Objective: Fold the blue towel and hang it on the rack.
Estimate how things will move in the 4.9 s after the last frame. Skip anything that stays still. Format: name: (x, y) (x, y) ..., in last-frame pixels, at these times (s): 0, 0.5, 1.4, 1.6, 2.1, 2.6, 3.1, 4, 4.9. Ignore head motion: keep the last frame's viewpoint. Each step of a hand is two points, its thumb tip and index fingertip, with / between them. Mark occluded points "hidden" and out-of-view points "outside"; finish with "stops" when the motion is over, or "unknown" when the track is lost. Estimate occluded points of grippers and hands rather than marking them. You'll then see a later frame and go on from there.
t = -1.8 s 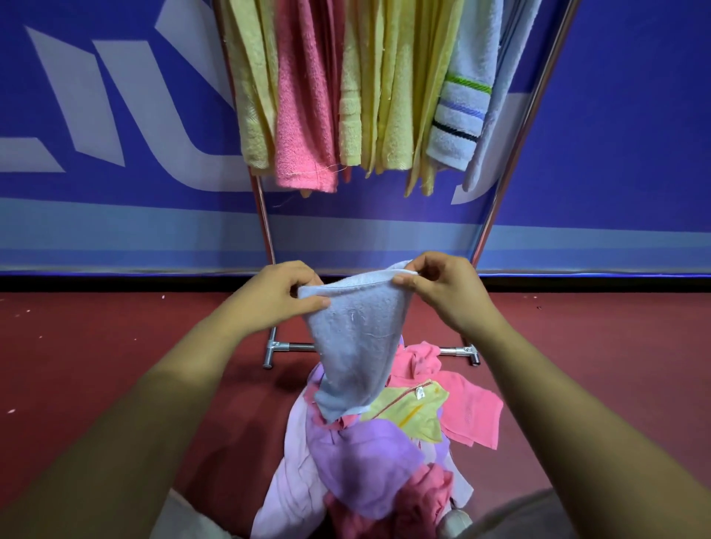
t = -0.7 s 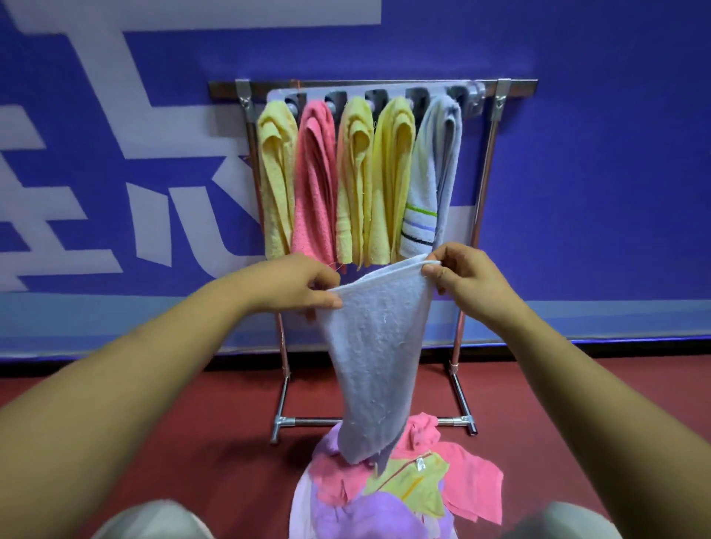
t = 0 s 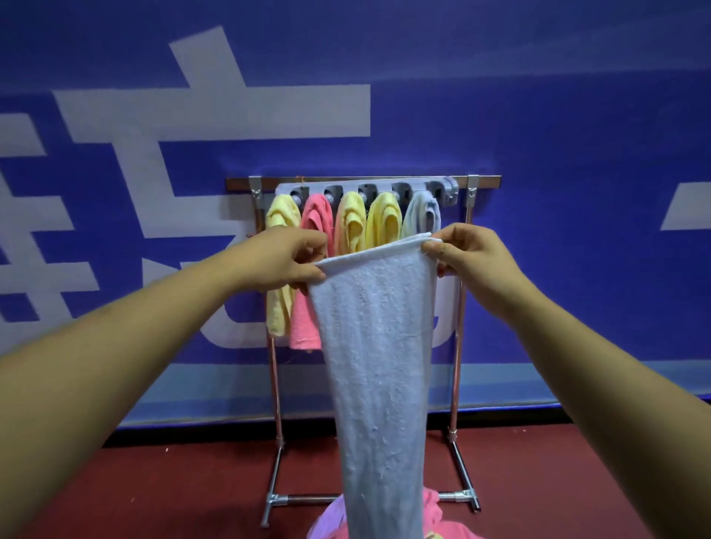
plain light blue towel: (378, 378) (383, 355) (384, 362) (391, 369) (397, 399) (375, 380) (382, 374) (383, 357) (383, 359)
left hand: (326, 274)/(313, 268) (329, 215)/(325, 220) (352, 248)/(347, 240) (369, 268)/(386, 263) (407, 289)/(416, 292) (387, 232)/(383, 235) (376, 259)/(364, 269) (384, 229)/(382, 218) (375, 299)/(377, 297)
right hand: (425, 243)/(428, 251) (433, 211)/(434, 212) (428, 214)/(430, 226) (422, 220)/(425, 234) (402, 248)/(407, 250) (392, 238)/(385, 241) (399, 247)/(399, 245) (398, 218)/(395, 221) (403, 243)/(401, 247)

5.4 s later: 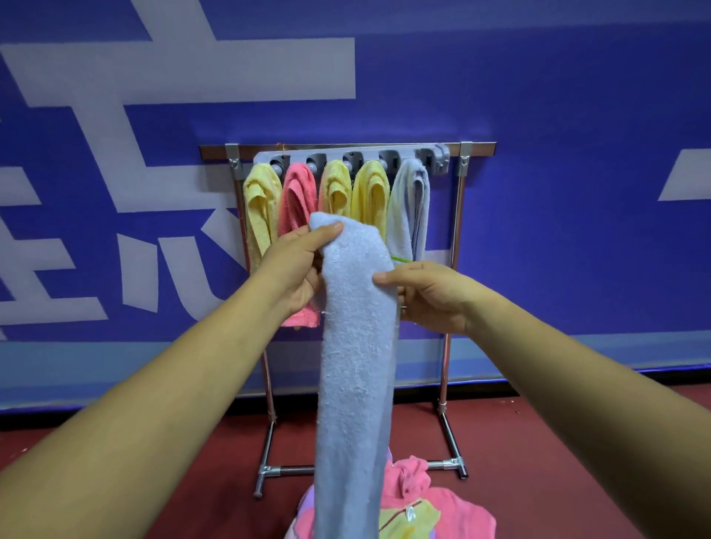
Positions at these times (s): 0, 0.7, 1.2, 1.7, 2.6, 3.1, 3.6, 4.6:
plain light blue towel: (358, 367) (367, 330) (368, 366) (378, 359) (386, 343) (398, 329) (430, 279) (449, 215)
left hand: (340, 229)/(345, 229) (365, 255)/(373, 249) (353, 281)/(358, 284) (363, 277)/(370, 276) (366, 261)/(372, 259) (402, 244)/(411, 242) (430, 219)/(437, 225) (434, 161)/(430, 155)
right hand: (369, 279)/(363, 286) (384, 241)/(374, 255) (378, 250)/(377, 258) (389, 263)/(385, 265) (400, 261)/(413, 279) (404, 234)/(407, 248) (455, 217)/(450, 230) (450, 161)/(453, 161)

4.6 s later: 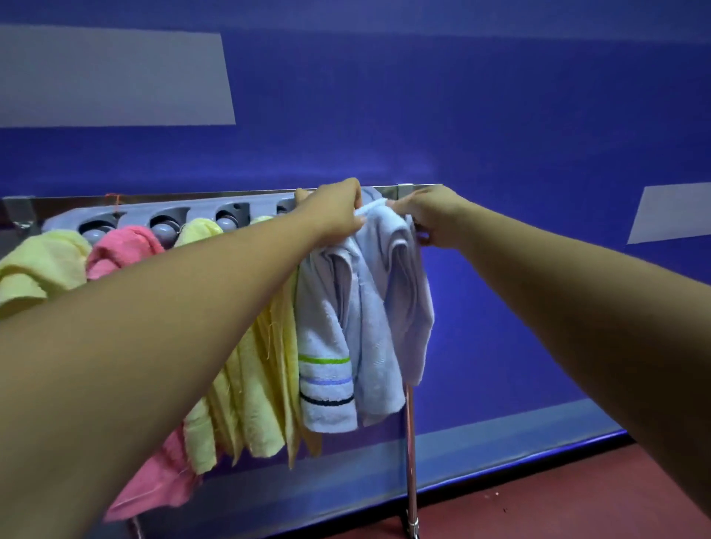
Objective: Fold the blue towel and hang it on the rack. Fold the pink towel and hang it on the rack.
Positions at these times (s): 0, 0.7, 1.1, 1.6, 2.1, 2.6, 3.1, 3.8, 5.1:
plain light blue towel: (391, 300) (350, 435) stops
left hand: (362, 211)/(355, 203) (354, 290)/(357, 279) (275, 517)/(270, 519) outside outside outside outside outside outside
right hand: (385, 210)/(390, 210) (418, 254)/(411, 260) (366, 475)/(372, 458) outside outside outside outside outside outside

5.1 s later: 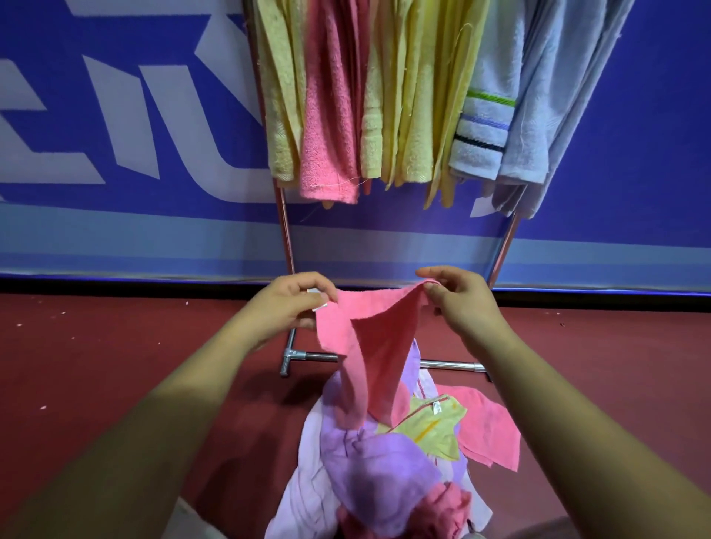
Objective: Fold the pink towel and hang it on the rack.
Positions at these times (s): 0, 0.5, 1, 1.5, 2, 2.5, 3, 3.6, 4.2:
pink towel: (372, 345) (364, 354) (351, 357) (368, 340) (379, 324) (424, 246) (455, 167) (444, 155) (451, 206)
left hand: (328, 299)/(337, 297) (356, 314)/(349, 316) (354, 296)/(343, 305) (333, 308)/(317, 314) (338, 282)/(324, 275) (387, 78)/(399, 67) outside outside outside
right hand: (427, 286)/(418, 273) (400, 290)/(395, 288) (361, 312)/(363, 311) (413, 280)/(421, 289) (436, 259)/(442, 263) (549, 16)/(563, 11) outside outside outside

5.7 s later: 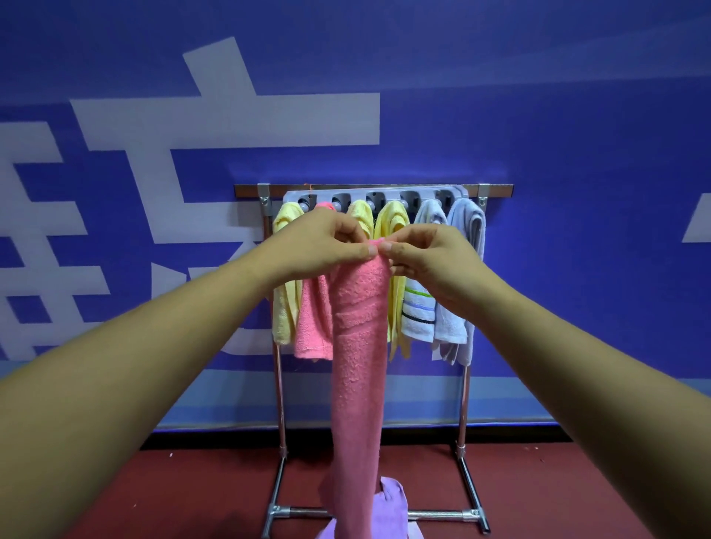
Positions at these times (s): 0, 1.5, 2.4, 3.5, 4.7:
pink towel: (359, 378) (349, 385) (357, 421) (397, 362) (397, 401)
left hand: (379, 251)/(371, 257) (299, 315)/(277, 319) (374, 300)/(372, 307) (348, 250)/(345, 253) (374, 300)/(395, 288)
right hand: (381, 247)/(379, 251) (462, 282)/(449, 281) (404, 291)/(393, 291) (438, 238)/(433, 245) (425, 256)/(428, 260)

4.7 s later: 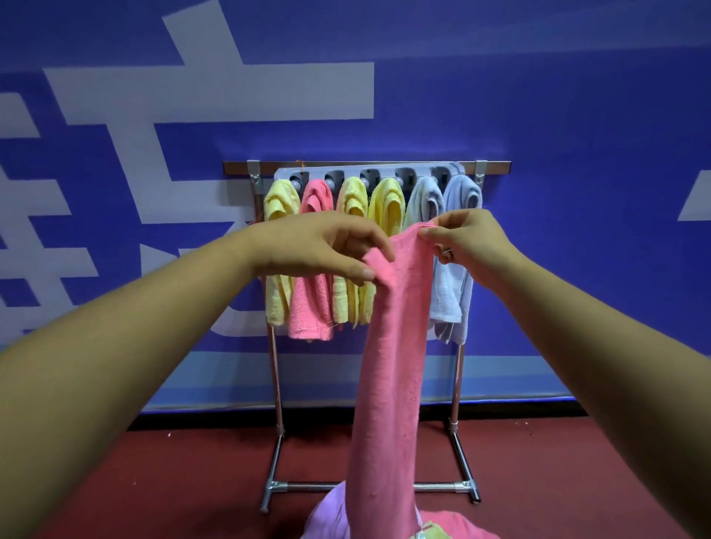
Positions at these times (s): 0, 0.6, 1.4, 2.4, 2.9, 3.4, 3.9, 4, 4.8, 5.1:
pink towel: (391, 378) (390, 385) (365, 369) (374, 351) (362, 362) (380, 361) (371, 384) (367, 385) (377, 385) (353, 395)
left hand: (367, 275)/(388, 264) (406, 267)/(418, 271) (384, 230)/(374, 228) (378, 239)/(368, 223) (352, 220)/(346, 216) (375, 311)/(374, 303) (365, 258)/(370, 259) (358, 253)/(362, 256) (365, 294)/(374, 290) (352, 279)/(358, 275)
right hand: (420, 232)/(423, 237) (405, 242)/(410, 242) (379, 239)/(372, 232) (396, 216)/(387, 213) (376, 288)/(377, 287) (391, 238)/(386, 240) (397, 257)/(388, 295) (384, 286)/(374, 301) (398, 266)/(393, 273) (383, 298)/(385, 298)

